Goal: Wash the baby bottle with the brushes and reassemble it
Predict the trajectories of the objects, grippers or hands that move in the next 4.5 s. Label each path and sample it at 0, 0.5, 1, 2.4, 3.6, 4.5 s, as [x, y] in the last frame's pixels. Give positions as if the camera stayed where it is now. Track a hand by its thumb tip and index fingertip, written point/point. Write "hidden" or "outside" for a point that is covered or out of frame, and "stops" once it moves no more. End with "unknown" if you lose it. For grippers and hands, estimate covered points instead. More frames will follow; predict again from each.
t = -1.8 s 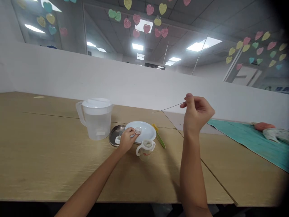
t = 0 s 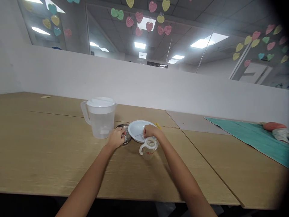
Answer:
clear nipple with straw: [141, 119] [145, 112] [142, 122] [130, 123] [149, 127] [147, 137]
white screw collar ring: [124, 138] [124, 136] [123, 133] [134, 123] [149, 130] [148, 141]
left hand: [123, 136]/[126, 136] [123, 133]/[123, 136] [121, 130]/[122, 131] [128, 122]/[128, 121] [146, 146]/[143, 131] [148, 149]/[145, 133]
right hand: [146, 138]/[145, 137] [145, 114]/[144, 117] [144, 126]/[144, 128] [131, 131]/[128, 122] [151, 135]/[146, 127] [147, 135]/[146, 135]

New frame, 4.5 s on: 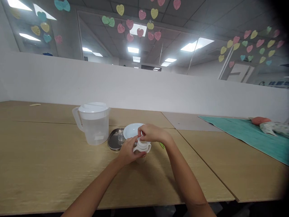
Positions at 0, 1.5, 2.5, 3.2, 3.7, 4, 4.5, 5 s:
clear bottle cap: [121, 137] [121, 137] [121, 137] [121, 137] [122, 135] [120, 134] [119, 129] [144, 139]
left hand: [144, 153]/[141, 137] [143, 151]/[141, 138] [143, 152]/[141, 137] [143, 151]/[139, 134] [126, 136]/[124, 126] [123, 139]/[122, 130] [123, 131]/[117, 124] [142, 145]/[141, 134]
right hand: [142, 139]/[141, 138] [147, 147]/[145, 145] [142, 147]/[145, 132] [139, 143]/[142, 134] [136, 144]/[142, 135] [136, 144]/[141, 136] [135, 147]/[144, 130] [140, 143]/[145, 131]

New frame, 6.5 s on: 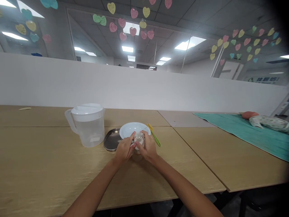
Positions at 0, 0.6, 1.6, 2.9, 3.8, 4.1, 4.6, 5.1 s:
clear nipple with straw: [140, 139] [139, 139] hidden [138, 140] [138, 138] [137, 137] [137, 143] [146, 130]
white screw collar ring: [139, 143] [138, 143] [137, 145] [138, 143] [138, 142] [137, 141] [137, 142] [145, 131]
clear bottle cap: [139, 139] [138, 138] [140, 138] [145, 135] hidden hidden hidden hidden
left hand: [134, 145]/[135, 133] [140, 148]/[135, 135] [141, 149]/[136, 141] [142, 152]/[137, 139] [140, 151]/[136, 135] stops
right hand: [137, 142]/[140, 133] [136, 141]/[139, 133] [139, 139]/[139, 136] [145, 137]/[144, 128] [135, 145]/[136, 132] [144, 138]/[142, 127] [137, 141]/[134, 141] [149, 128]/[145, 130]

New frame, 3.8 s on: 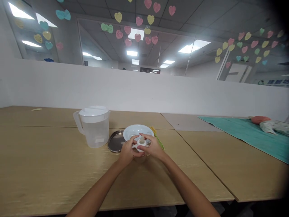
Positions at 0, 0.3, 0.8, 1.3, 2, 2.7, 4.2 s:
clear nipple with straw: [142, 140] [140, 139] [140, 145] [149, 132] [152, 128] [144, 134] [135, 130]
white screw collar ring: [142, 143] [140, 143] [140, 144] [148, 133] [151, 129] [146, 134] [139, 130]
left hand: [143, 153]/[139, 137] [144, 153]/[138, 137] [143, 152]/[138, 136] [144, 153]/[139, 136] [144, 153]/[139, 136] [139, 136]/[139, 133] [132, 130]/[133, 129]
right hand: [138, 147]/[139, 134] [147, 140]/[145, 129] [140, 143]/[138, 142] [153, 131]/[148, 132] [155, 127]/[151, 128] [146, 132]/[144, 131] [148, 132]/[145, 129]

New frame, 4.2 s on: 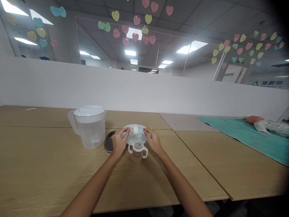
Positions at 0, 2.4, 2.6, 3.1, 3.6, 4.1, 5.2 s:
clear plastic pitcher: [91, 127] [91, 127] [91, 127] [90, 127] [102, 121] [107, 122] [118, 128]
clear nipple with straw: [132, 130] [128, 136] [129, 136] [133, 136] stops
white screw collar ring: [136, 130] [150, 133] [147, 136] hidden hidden hidden hidden
left hand: [129, 131]/[130, 129] [131, 137]/[131, 134] [127, 134]/[127, 130] [104, 129]/[75, 128] [111, 130]/[89, 121] [115, 132]/[99, 121] [117, 138]/[107, 123]
right hand: [145, 132]/[142, 129] [147, 134]/[148, 129] [144, 138]/[145, 133] [145, 137]/[144, 138] stops

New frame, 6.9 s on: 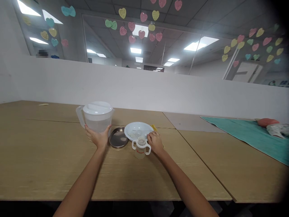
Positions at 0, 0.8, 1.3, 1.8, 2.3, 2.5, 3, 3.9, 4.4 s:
yellow sponge brush with green handle: [155, 128] [160, 134] [163, 134] [166, 126] [143, 141] [146, 134] [149, 126] [148, 128] [147, 129]
clear nipple with straw: [136, 133] [136, 133] [135, 130] [132, 126] [132, 126] [131, 124] [134, 127] [134, 124] [135, 121]
left hand: [111, 125]/[85, 125] [110, 124]/[81, 124] [134, 134]/[136, 133] [134, 128]/[135, 123] [136, 124]/[133, 120] [136, 123]/[132, 119] [139, 127]/[134, 127] [136, 125]/[133, 122] [136, 125]/[131, 120]
right hand: [148, 135]/[147, 138] [160, 138]/[159, 139] [161, 135]/[160, 135] [162, 131]/[159, 131] [147, 142]/[143, 138] [146, 136]/[144, 136] [149, 131]/[149, 136] [151, 130]/[151, 133] [150, 132]/[151, 135]

